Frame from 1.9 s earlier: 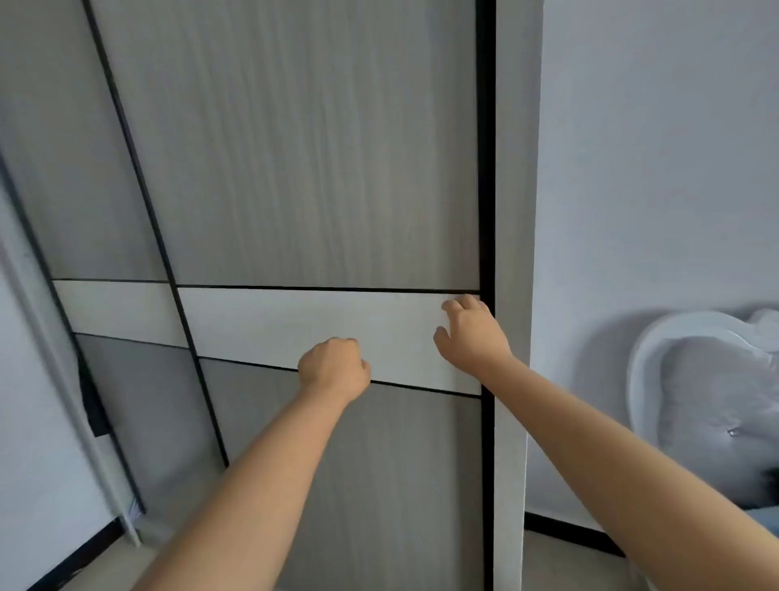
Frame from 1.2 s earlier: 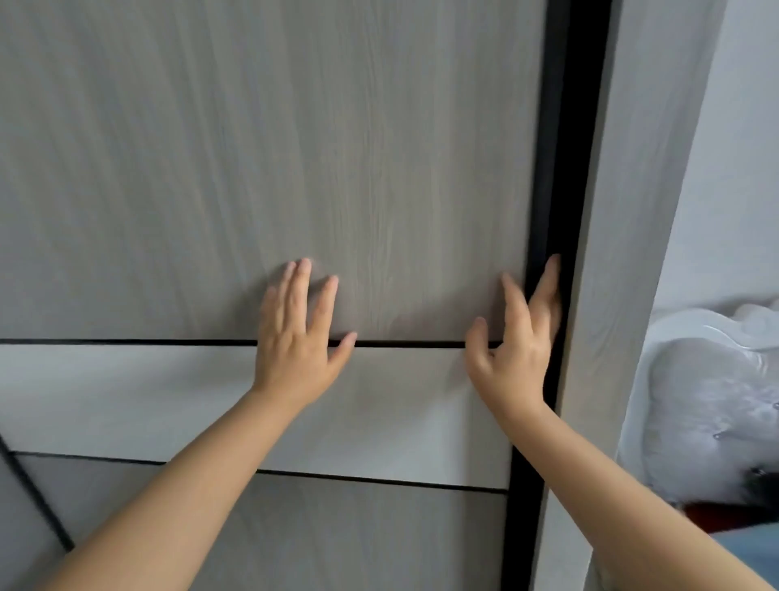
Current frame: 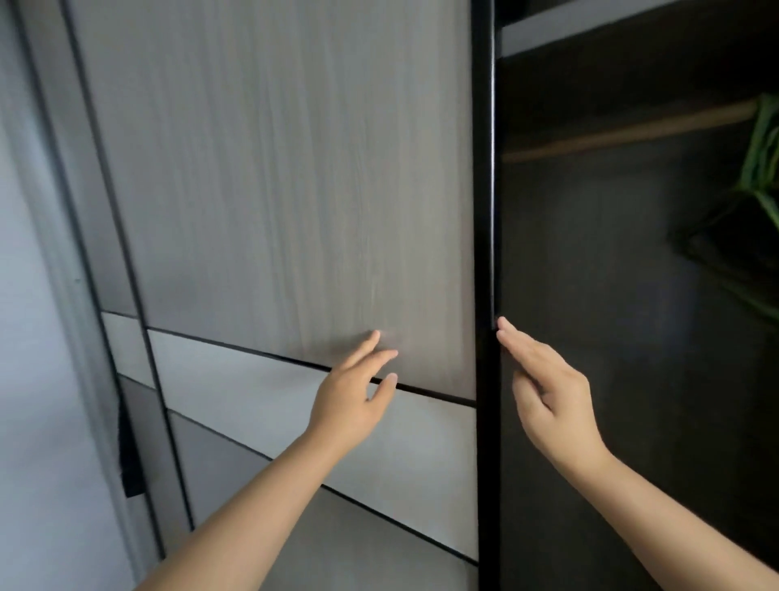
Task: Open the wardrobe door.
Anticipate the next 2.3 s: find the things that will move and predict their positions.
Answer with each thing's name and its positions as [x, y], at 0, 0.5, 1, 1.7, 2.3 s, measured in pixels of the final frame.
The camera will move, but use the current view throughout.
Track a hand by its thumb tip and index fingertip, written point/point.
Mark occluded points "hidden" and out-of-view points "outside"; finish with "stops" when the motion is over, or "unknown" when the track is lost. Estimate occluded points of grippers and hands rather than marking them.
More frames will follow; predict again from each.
grey sliding wardrobe door with white band: [310, 305] [258, 283] [229, 273] [210, 278] [229, 263]
left hand: [389, 364]/[392, 336] [331, 268]/[321, 252] [275, 231]/[271, 243] [246, 233]/[242, 255] [252, 293]/[245, 279]
right hand: [519, 372]/[499, 319] [380, 318]/[360, 302] [306, 291]/[302, 271] [306, 279]/[317, 252] [298, 282]/[298, 261]

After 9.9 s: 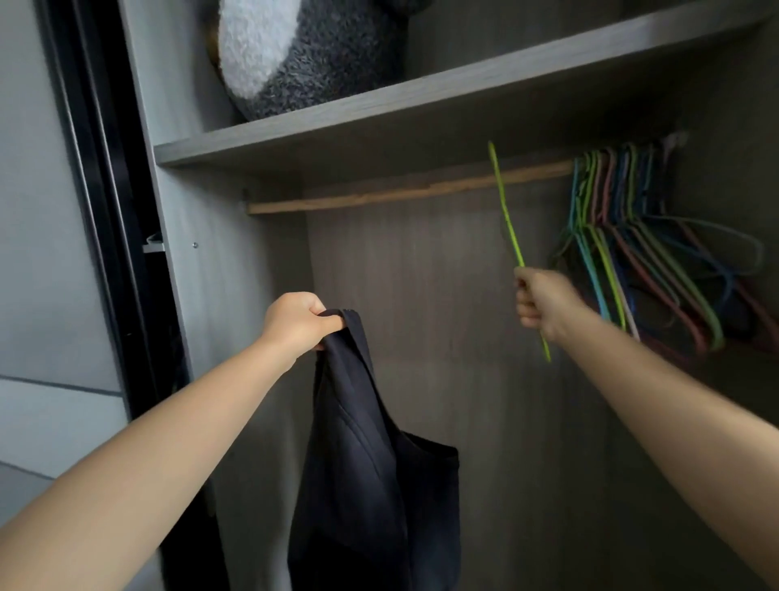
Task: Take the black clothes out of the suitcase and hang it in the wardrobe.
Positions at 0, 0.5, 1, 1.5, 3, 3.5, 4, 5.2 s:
black T-shirt: [371, 475] [302, 509] [238, 567] [203, 576] [223, 510] [331, 498] [366, 509] [396, 478]
lime green hanger: [521, 262] [459, 419] [432, 362] [386, 402] [310, 292] [298, 295] [310, 324] [343, 282]
left hand: [336, 321]/[323, 324] [278, 336]/[266, 339] [221, 387]/[202, 386] [291, 391]/[284, 376] [254, 255]/[196, 305] [225, 297]/[183, 352] [278, 300]/[245, 344] [271, 297]/[245, 328]
right hand: [515, 273]/[522, 282] [432, 358]/[444, 375] [405, 303]/[423, 350] [370, 309]/[363, 378] [346, 499]/[406, 502] [486, 341]/[506, 267] [497, 358]/[489, 362] [470, 288]/[503, 297]

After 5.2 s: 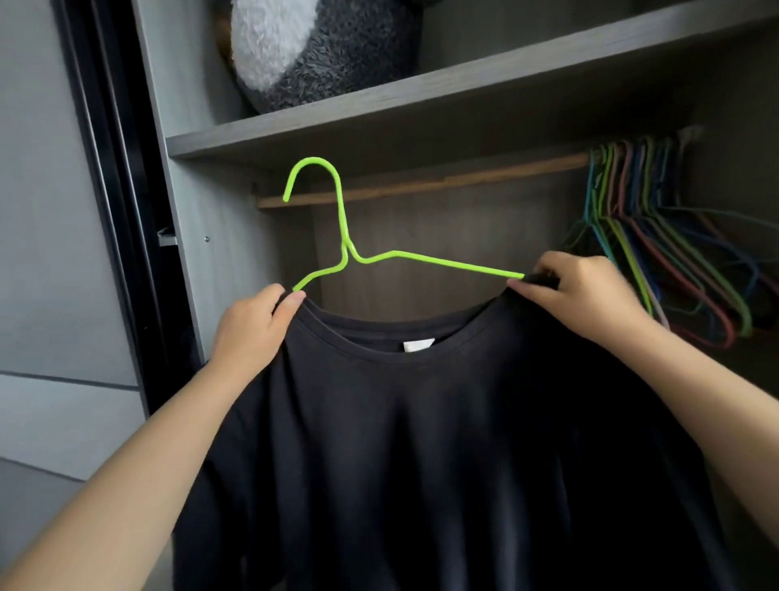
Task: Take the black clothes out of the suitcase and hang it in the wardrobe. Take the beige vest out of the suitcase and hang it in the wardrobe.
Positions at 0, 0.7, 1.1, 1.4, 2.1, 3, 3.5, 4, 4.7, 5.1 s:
black T-shirt: [432, 463] [433, 478] [441, 488] [424, 475] [414, 469] [295, 359] [278, 342] [276, 348] [283, 387] [283, 387]
lime green hanger: [365, 274] [425, 293] [414, 284] [401, 307] [349, 324] [283, 234] [273, 240] [267, 238] [269, 246] [269, 246]
left hand: [300, 287]/[276, 318] [356, 295]/[317, 310] [316, 295]/[278, 328] [303, 311]/[265, 339] [347, 308]/[357, 310] [272, 232]/[276, 234] [268, 243]/[269, 247] [262, 247]/[259, 234] [183, 373]/[193, 359] outside
right hand: [501, 277]/[532, 285] [474, 287]/[514, 286] [526, 284]/[585, 314] [529, 300]/[541, 292] [406, 346]/[402, 346] [352, 220]/[349, 193] [350, 225]/[338, 187] [344, 233]/[337, 193] [274, 341]/[265, 317] outside

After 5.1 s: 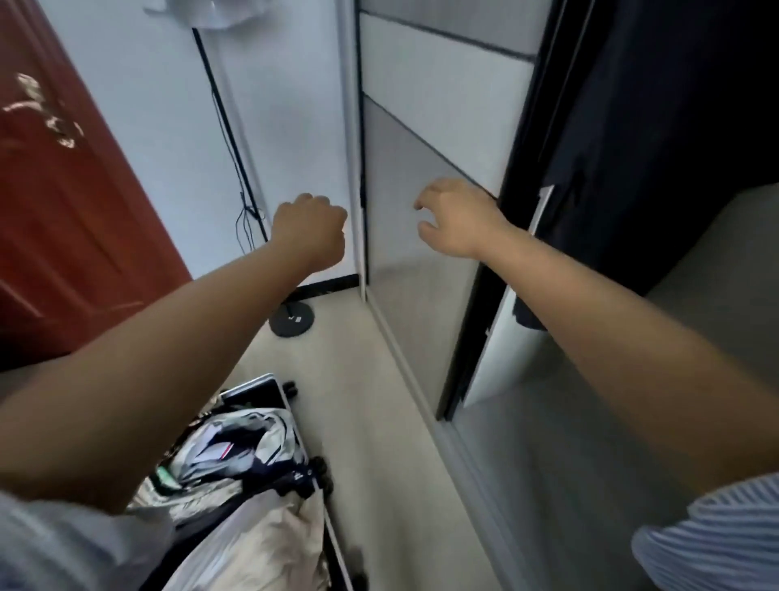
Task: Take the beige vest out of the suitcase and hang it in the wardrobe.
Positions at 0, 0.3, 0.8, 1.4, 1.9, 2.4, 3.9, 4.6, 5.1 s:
beige printed vest with purple trim: [274, 548] [274, 548] [274, 548] outside outside outside [340, 409] [558, 473] [598, 419]
left hand: [333, 225]/[331, 221] [187, 344]/[186, 343] [139, 556]/[127, 572] outside outside outside outside unknown
right hand: [421, 221]/[414, 201] [256, 336]/[261, 325] [228, 563]/[232, 560] outside outside outside [532, 296]/[450, 286] unknown

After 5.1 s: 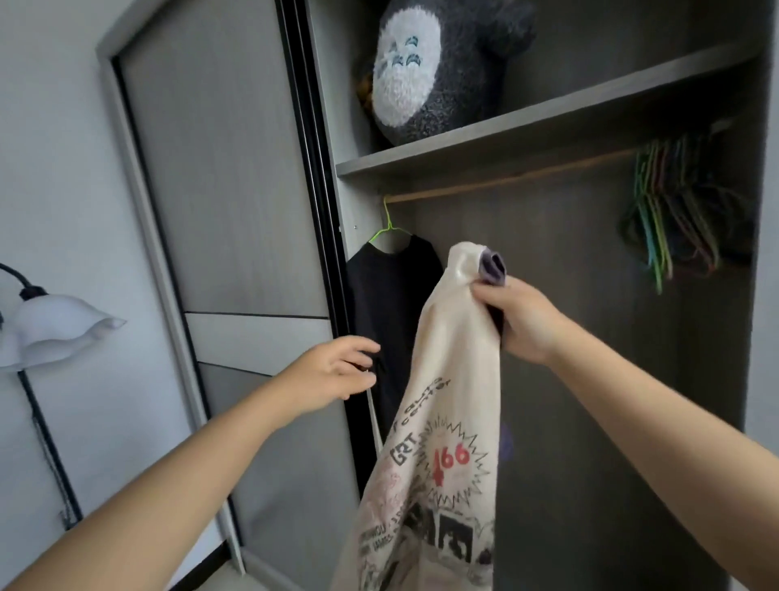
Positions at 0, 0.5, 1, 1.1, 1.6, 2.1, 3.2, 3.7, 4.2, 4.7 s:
beige printed vest with purple trim: [438, 439] [520, 415] [551, 474] [555, 478] [579, 433] [577, 421] [463, 337] [478, 327] [475, 330] [457, 355]
light blue hanger: hidden hidden hidden hidden hidden hidden [614, 208] [622, 207] [553, 235] [528, 298]
left hand: [387, 376]/[386, 343] [464, 455]/[473, 449] [528, 407]/[552, 422] [558, 439]/[564, 419] [454, 398]/[461, 377] [442, 354]/[441, 366] [444, 266]/[436, 271] [466, 259]/[456, 262] [459, 270]/[449, 272] [436, 299]/[420, 295]
right hand: [457, 290]/[455, 285] [495, 228]/[499, 212] [577, 250]/[573, 257] [577, 267]/[576, 266] [618, 259]/[619, 256] [642, 286]/[624, 287] [639, 222]/[646, 214] [637, 224]/[658, 209] [578, 258]/[575, 272] [526, 272]/[524, 287]

